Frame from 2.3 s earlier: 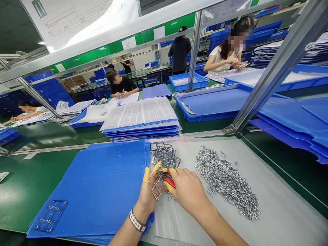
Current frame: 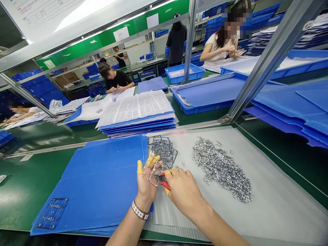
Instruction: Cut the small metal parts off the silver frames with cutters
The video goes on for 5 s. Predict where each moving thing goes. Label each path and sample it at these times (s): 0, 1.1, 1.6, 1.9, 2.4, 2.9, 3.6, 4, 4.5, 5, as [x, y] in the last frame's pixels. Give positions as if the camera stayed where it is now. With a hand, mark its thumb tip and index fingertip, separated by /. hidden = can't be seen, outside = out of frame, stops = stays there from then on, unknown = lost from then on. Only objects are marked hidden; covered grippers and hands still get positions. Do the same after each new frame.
red-handled cutters: [165, 183] hidden hidden hidden [163, 183] [161, 180] [164, 180] [163, 171] [161, 172] [170, 174]
silver frame with small parts: [53, 213] [53, 213] [49, 208] [92, 176] [150, 169] [150, 171] [153, 172] stops
left hand: [141, 158]/[154, 155] [133, 152]/[132, 139] [67, 199]/[58, 189] [84, 169]/[99, 156] [144, 153]/[159, 150] [145, 154]/[159, 151] [147, 155]/[160, 154] [148, 155]/[163, 158] stops

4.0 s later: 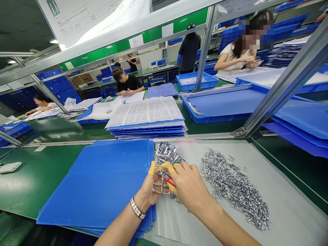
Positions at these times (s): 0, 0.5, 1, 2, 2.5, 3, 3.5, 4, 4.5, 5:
red-handled cutters: [169, 180] [168, 180] [177, 184] [176, 192] [174, 194] [172, 193] [180, 185] [175, 173] [149, 196] [165, 184]
silver frame with small parts: [161, 180] [161, 181] [161, 180] [160, 178] [161, 179] [161, 180] [161, 177] [162, 176] [155, 174] [157, 177]
left hand: [154, 161]/[170, 166] [155, 161]/[169, 165] [153, 161]/[170, 164] [152, 160]/[167, 164] [152, 161]/[168, 164] [152, 161]/[168, 164] [153, 163]/[163, 160] [170, 189]/[157, 159] [144, 163]/[154, 156] [148, 160]/[160, 155]
right hand: [171, 178]/[168, 166] [173, 177]/[169, 169] [179, 183]/[177, 172] [178, 189]/[177, 180] [176, 192]/[175, 184] [179, 190]/[175, 186] [177, 186]/[175, 177] [169, 173]/[168, 164] [157, 193]/[149, 182] [165, 183]/[163, 173]

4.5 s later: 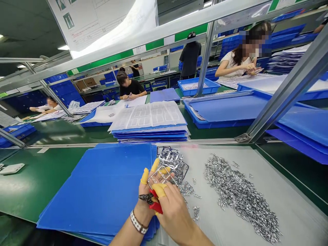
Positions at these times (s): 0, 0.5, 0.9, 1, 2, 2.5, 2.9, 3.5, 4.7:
red-handled cutters: [153, 202] [168, 189] [166, 188] [166, 188] [174, 184] [181, 190] [180, 190] [175, 195] [210, 191]
silver frame with small parts: [159, 178] [160, 182] [158, 182] [158, 182] [163, 186] [162, 183] [163, 184] [161, 180] hidden
bunch of empty silver frames: [172, 161] [172, 161] [172, 161] [172, 161] [172, 161] [172, 161] [172, 161] [172, 161] [176, 169]
left hand: [147, 167]/[157, 160] [151, 164]/[163, 160] [150, 165]/[161, 161] [149, 165]/[161, 161] [154, 168]/[167, 166] [150, 165]/[164, 164] [153, 167]/[166, 166] [150, 165]/[163, 163] [175, 153]/[180, 148]
right hand: [160, 198]/[152, 187] [168, 189]/[167, 178] [166, 188]/[165, 176] [166, 189]/[165, 175] [176, 184]/[175, 175] [183, 190]/[183, 184] [182, 190]/[181, 184] [176, 195]/[174, 187] [201, 187]/[200, 181]

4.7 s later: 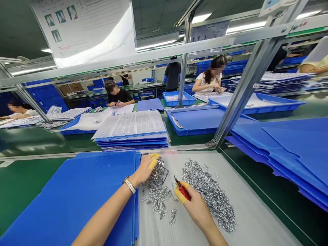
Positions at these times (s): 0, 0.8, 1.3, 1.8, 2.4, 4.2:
red-handled cutters: [183, 191] [168, 172] [166, 173] [165, 175] [165, 177] hidden
bunch of empty silver frames: [156, 174] [154, 167] [154, 168] [153, 172] [151, 170] outside
right hand: [176, 188]/[176, 182] [165, 175]/[166, 174] [164, 174]/[164, 173] [163, 177]/[163, 175] [161, 177]/[162, 168] unknown

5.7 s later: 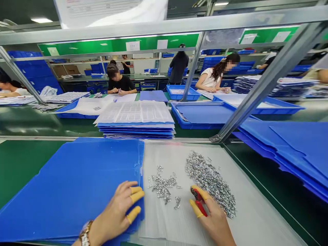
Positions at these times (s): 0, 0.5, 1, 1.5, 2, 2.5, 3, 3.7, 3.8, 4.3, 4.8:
red-handled cutters: [199, 202] [199, 203] [198, 204] [197, 202] [196, 204] [195, 203] [194, 204] [194, 205] [193, 204] [193, 205] [202, 203]
right hand: [195, 199]/[194, 187] [179, 188]/[181, 187] [192, 205]/[190, 191] [194, 203]/[193, 188] [193, 203]/[193, 188] [191, 203]/[193, 189] [190, 203]/[191, 188] [191, 205]/[192, 189] [191, 205]/[191, 189] [191, 205]/[190, 188] [196, 201]/[194, 190]

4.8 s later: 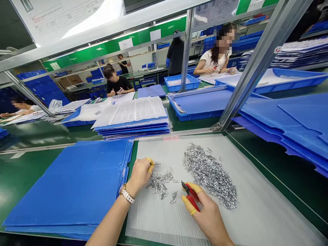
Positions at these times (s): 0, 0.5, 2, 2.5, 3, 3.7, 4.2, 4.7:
red-handled cutters: [190, 195] [174, 182] [175, 182] [165, 183] [166, 183] [163, 185] [192, 186] [187, 190]
small metal part: [153, 165] [164, 182] hidden hidden hidden hidden hidden hidden
left hand: [151, 167]/[154, 168] [156, 188]/[165, 186] [155, 178]/[156, 178] [157, 179]/[157, 181] [156, 177]/[155, 179] [157, 180]/[157, 182] [153, 181]/[156, 176] [157, 188]/[160, 185]
right hand: [184, 193]/[183, 183] [165, 183]/[166, 179] [168, 180]/[168, 172] [160, 182]/[159, 175] [161, 181]/[161, 175] [160, 183]/[158, 176] [182, 181]/[184, 175] [179, 186]/[181, 178]

